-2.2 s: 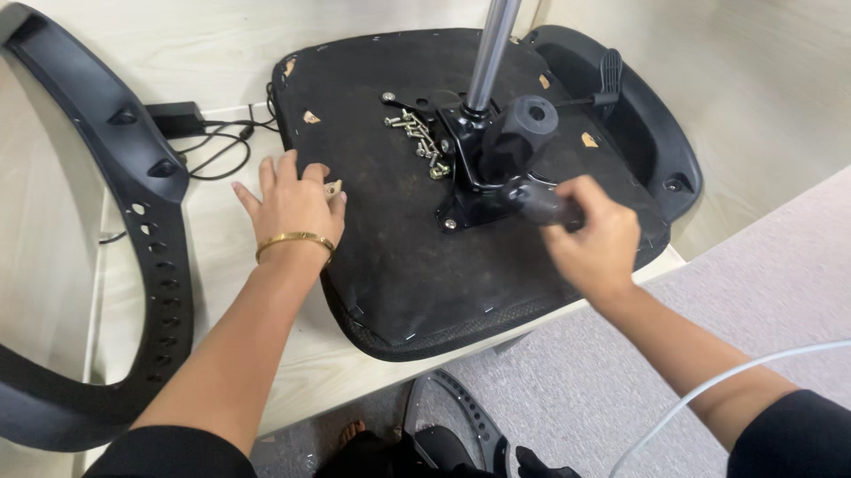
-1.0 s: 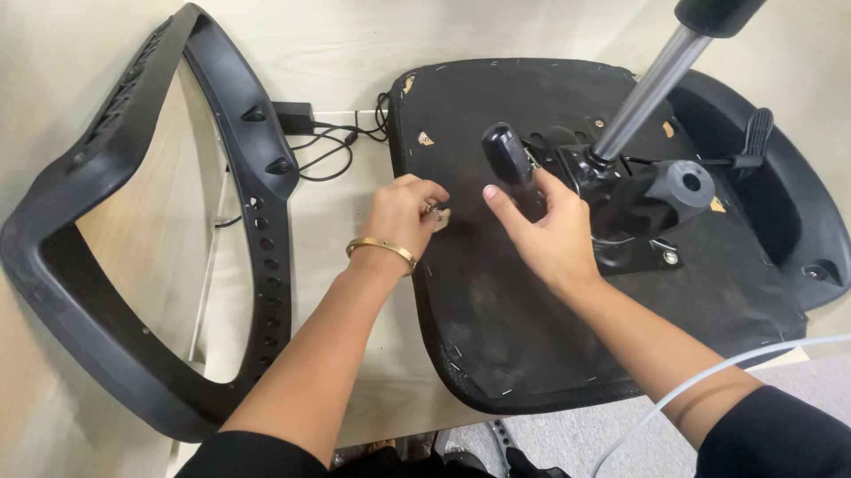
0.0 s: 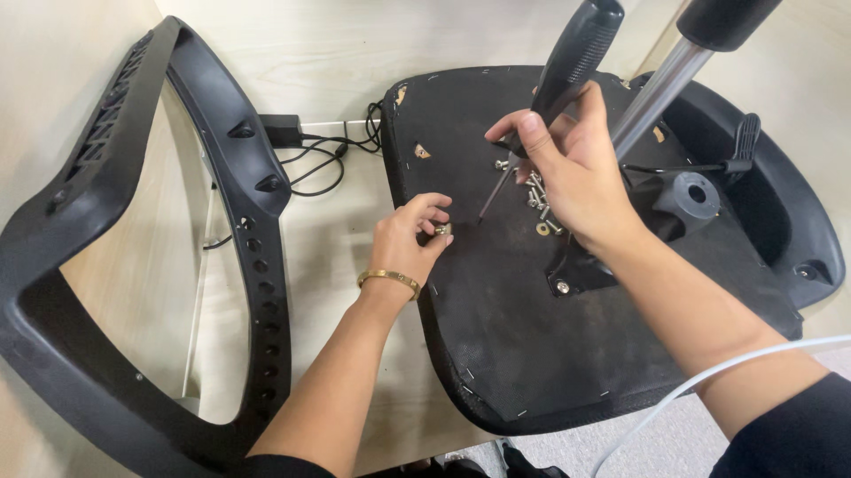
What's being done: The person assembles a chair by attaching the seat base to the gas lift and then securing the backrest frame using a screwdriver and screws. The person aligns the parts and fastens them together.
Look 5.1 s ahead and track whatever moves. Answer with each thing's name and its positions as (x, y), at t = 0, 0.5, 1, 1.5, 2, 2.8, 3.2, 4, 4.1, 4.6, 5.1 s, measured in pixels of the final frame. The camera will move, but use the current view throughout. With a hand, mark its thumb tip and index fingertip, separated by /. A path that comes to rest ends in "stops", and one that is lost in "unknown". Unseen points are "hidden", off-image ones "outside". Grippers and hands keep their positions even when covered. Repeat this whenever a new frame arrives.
black-handled screwdriver: (552, 100) (512, 123) (494, 128) (477, 120) (470, 131) (460, 127) (470, 126) (461, 121) (467, 122) (467, 122) (473, 130)
left hand: (449, 238)/(447, 203) (454, 239)/(440, 198) (453, 238)/(440, 207) (457, 234)/(446, 230) (452, 230)/(444, 225) (452, 226)/(439, 231) stops
right hand: (527, 114)/(541, 90) (486, 139)/(503, 114) (461, 146)/(483, 121) (441, 150)/(459, 96) (454, 163)/(458, 126) (436, 153)/(455, 110) (445, 144)/(471, 110) (463, 89)/(443, 41) (473, 81)/(448, 50) (483, 76)/(453, 40) (482, 91)/(468, 45)

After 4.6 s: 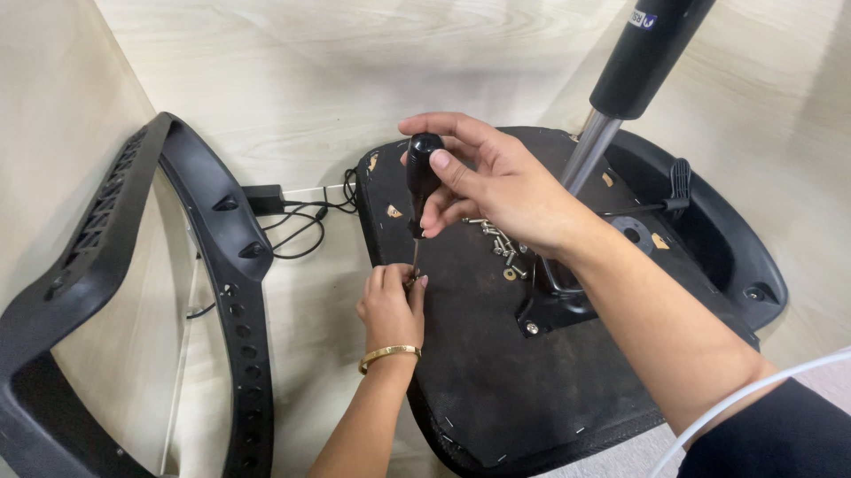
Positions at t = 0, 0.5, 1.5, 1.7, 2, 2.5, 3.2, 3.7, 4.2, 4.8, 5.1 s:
left hand: (424, 278)/(413, 275) (426, 276)/(415, 280) (426, 286)/(417, 266) (425, 283)/(416, 263) (426, 287)/(421, 270) (443, 280)/(384, 249) (449, 293)/(395, 248) (463, 328)/(391, 243) stops
right hand: (428, 157)/(403, 128) (428, 169)/(416, 131) (408, 171)/(423, 140) (422, 165)/(408, 134) (418, 161)/(417, 138) (419, 171)/(411, 143) (405, 152)/(400, 145) (417, 150)/(400, 131) (407, 150)/(391, 139) (417, 143)/(396, 132) (397, 171)/(423, 146)

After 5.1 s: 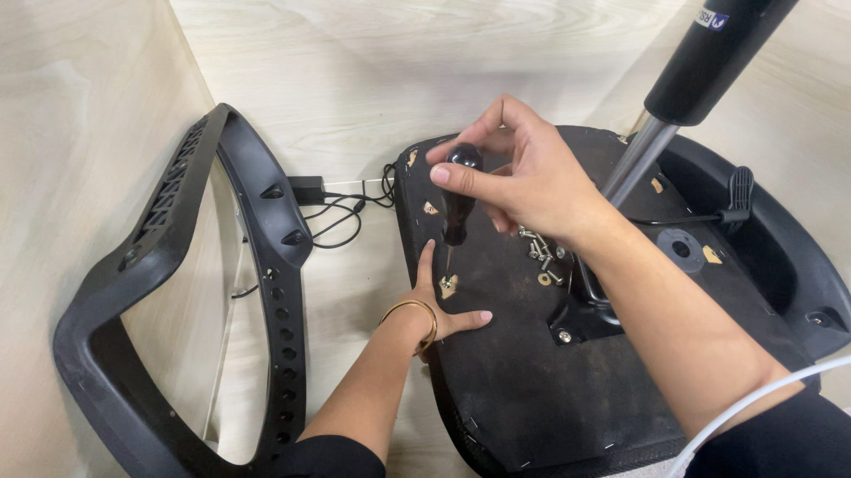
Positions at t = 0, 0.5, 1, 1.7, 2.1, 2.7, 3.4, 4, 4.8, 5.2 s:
right hand: (441, 166)/(467, 143) (452, 144)/(451, 136) (461, 152)/(452, 132) (443, 168)/(449, 145) (460, 147)/(440, 132) (455, 145)/(441, 133) (447, 160)/(450, 141) (447, 150)/(447, 146) (442, 169)/(452, 134) (442, 165)/(468, 142)

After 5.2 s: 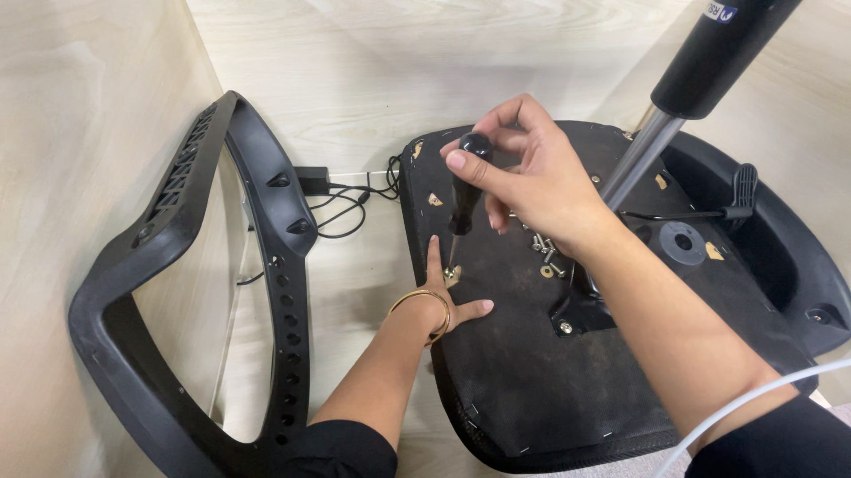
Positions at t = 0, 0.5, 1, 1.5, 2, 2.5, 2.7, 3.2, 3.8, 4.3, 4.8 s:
black-handled screwdriver: (465, 193) (467, 193) (468, 191) (479, 197) (482, 190) (481, 198) (471, 190) (493, 201) (494, 204) (492, 202) (483, 192)
left hand: (487, 309)/(429, 237) (488, 309)/(426, 236) (488, 305)/(423, 235) (489, 304)/(426, 237) (484, 299)/(441, 244) (489, 304)/(440, 252) (493, 302)/(441, 250) (499, 303)/(443, 249) (495, 303)/(441, 248) (486, 294)/(425, 244) (484, 221)/(470, 203)
right hand: (454, 153)/(480, 132) (459, 154)/(477, 136) (476, 147)/(474, 133) (488, 178)/(478, 136) (484, 172)/(487, 129) (477, 186)/(491, 139) (479, 164)/(468, 130) (499, 181)/(506, 143) (501, 191)/(514, 157) (497, 183)/(496, 144) (507, 177)/(499, 132)

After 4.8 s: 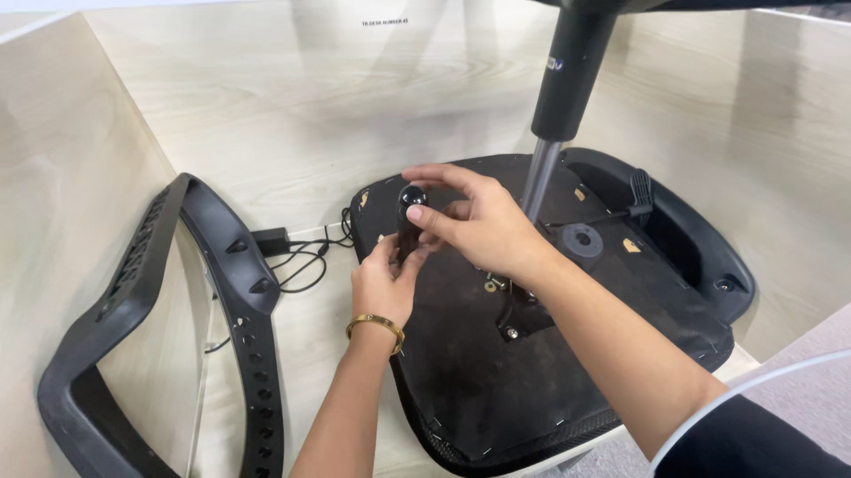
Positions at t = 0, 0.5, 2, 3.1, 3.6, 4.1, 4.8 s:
black-handled screwdriver: (410, 226) (391, 225) (411, 226) (420, 220) (402, 222) (400, 221) (409, 216)
small silver screw: (401, 307) (401, 316) hidden (405, 290) (401, 288) (403, 282) (408, 268)
black star-shaped chair base: (598, 4) outside hidden hidden hidden hidden hidden
left hand: (420, 250)/(408, 237) (411, 244)/(401, 245) (425, 249)/(415, 242) (450, 312)/(385, 318) (449, 312)/(401, 315) (455, 322)/(415, 323) (400, 268)/(416, 297)
right hand: (416, 209)/(408, 176) outside (461, 241)/(473, 190) (431, 195)/(418, 175) (392, 224)/(401, 186) (394, 191)/(390, 186) (421, 209)/(400, 187)

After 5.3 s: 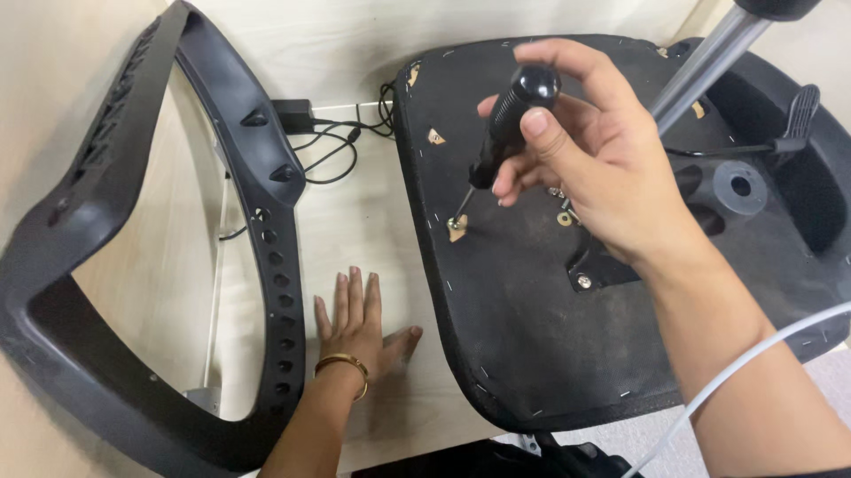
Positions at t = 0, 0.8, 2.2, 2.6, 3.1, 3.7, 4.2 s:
black-handled screwdriver: (501, 137) (495, 135) (485, 135) (486, 136) (493, 130) (488, 132) (472, 121)
small silver screw: (453, 224) (471, 231) (471, 231) (471, 231) (471, 231) (447, 221) (446, 214)
black plastic loop armrest frame: (160, 239) (160, 239) (294, 242) (301, 259) (318, 276) (303, 256) (303, 256)
left hand: (422, 330)/(373, 278) (416, 379)/(362, 287) (285, 128)/(285, 165) (202, 68)/(146, 15) (424, 266)/(408, 227) (494, 278)/(410, 231) (368, 298)/(303, 269)
right hand: (527, 118)/(524, 55) (493, 141)/(489, 60) (483, 130)/(475, 53) (482, 126)/(478, 50) (489, 124)/(488, 51) (484, 120)/(522, 54) (475, 81)/(476, 32)

